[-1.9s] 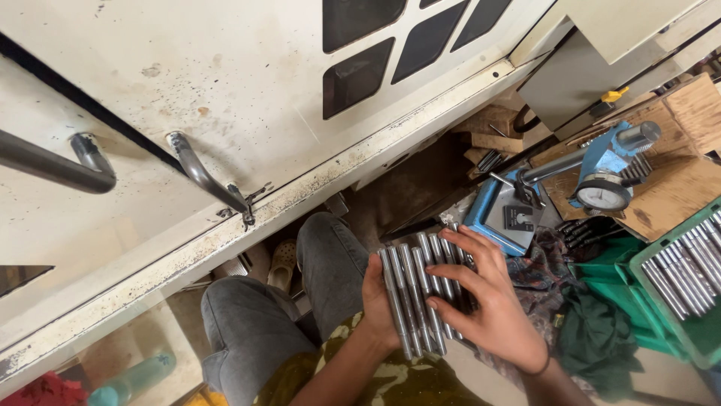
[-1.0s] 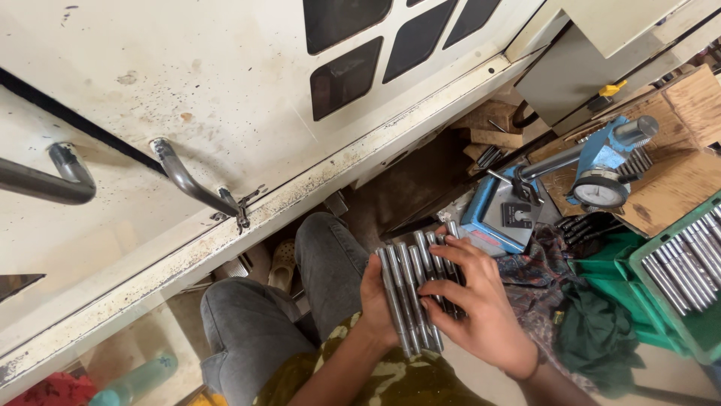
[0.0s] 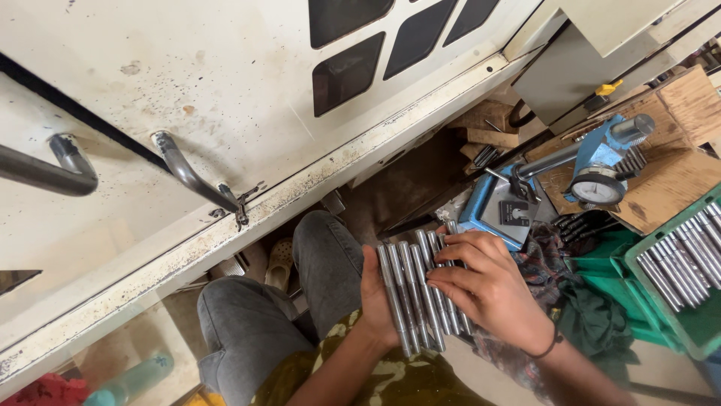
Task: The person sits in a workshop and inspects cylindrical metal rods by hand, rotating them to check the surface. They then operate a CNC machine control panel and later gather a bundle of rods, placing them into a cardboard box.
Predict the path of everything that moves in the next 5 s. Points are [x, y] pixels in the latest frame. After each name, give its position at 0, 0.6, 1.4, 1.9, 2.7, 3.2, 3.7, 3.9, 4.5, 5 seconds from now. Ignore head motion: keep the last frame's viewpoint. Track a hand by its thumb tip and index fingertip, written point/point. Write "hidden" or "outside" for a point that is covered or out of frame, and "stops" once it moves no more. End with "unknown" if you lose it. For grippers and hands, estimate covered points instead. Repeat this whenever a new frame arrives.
left hand: [364, 247]/[441, 243] [358, 247]/[428, 252] [356, 257]/[420, 265] [357, 257]/[417, 263] [369, 258]/[431, 259] [377, 259]/[431, 266] [384, 255]/[434, 261] [386, 254]/[432, 264] [386, 253]/[432, 263] [375, 245]/[441, 248]
right hand: [434, 289]/[433, 275] [432, 288]/[429, 273] [441, 292]/[439, 281] [427, 294]/[427, 279] [420, 301]/[427, 271] [416, 303]/[426, 272] [417, 295]/[413, 280] [414, 295]/[410, 278] [420, 288]/[414, 274] [461, 253]/[461, 225]

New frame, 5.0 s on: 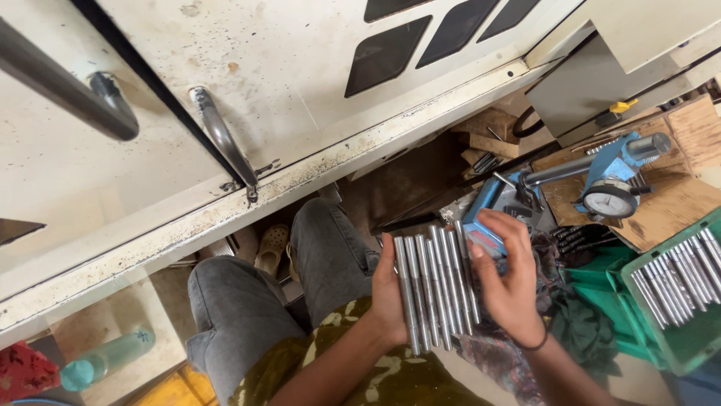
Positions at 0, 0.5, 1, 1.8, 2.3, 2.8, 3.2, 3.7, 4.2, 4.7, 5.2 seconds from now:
bundle of shiny metal rods: [436, 286] [432, 283] [433, 280] [478, 296] [490, 310] [571, 298] [665, 162] [621, 169] [612, 174] [618, 185] hidden
left hand: [386, 232]/[453, 242] [379, 230]/[453, 228] [388, 229]/[450, 239] [470, 256]/[487, 272] [507, 288]/[500, 284] [520, 263]/[524, 274] [374, 212]/[393, 221] [321, 218]/[353, 218] [347, 219]/[379, 223] [436, 219]/[453, 232] [444, 212]/[457, 226]
right hand: [473, 249]/[476, 221] [488, 260]/[470, 245] [484, 264]/[467, 250] [479, 300]/[472, 268] [489, 320]/[477, 287] [559, 306]/[559, 283] [637, 171]/[673, 152] [618, 174]/[629, 159] [602, 179]/[616, 169] [595, 193]/[620, 171] [577, 184]/[592, 167]

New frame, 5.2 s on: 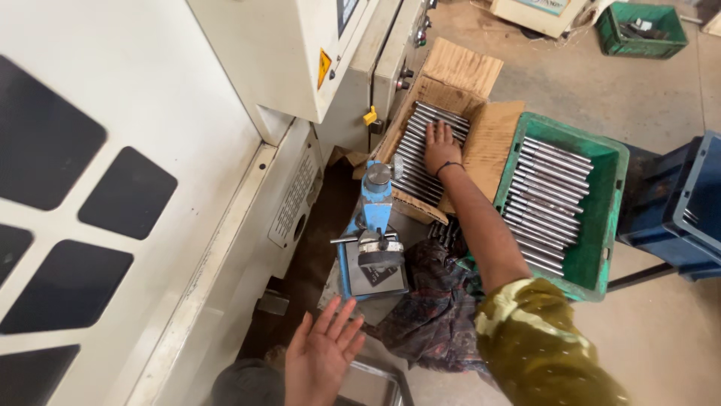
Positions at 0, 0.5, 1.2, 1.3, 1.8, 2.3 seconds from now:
left hand: [306, 316]/[338, 302] [286, 345]/[317, 325] [287, 354]/[319, 333] [285, 357]/[314, 342] [286, 352]/[315, 336] [276, 353]/[306, 332]
right hand: [433, 141]/[433, 116] [446, 123]/[449, 100] [450, 116]/[453, 95] [450, 115]/[455, 93] [445, 126]/[447, 100] [454, 114]/[457, 90]

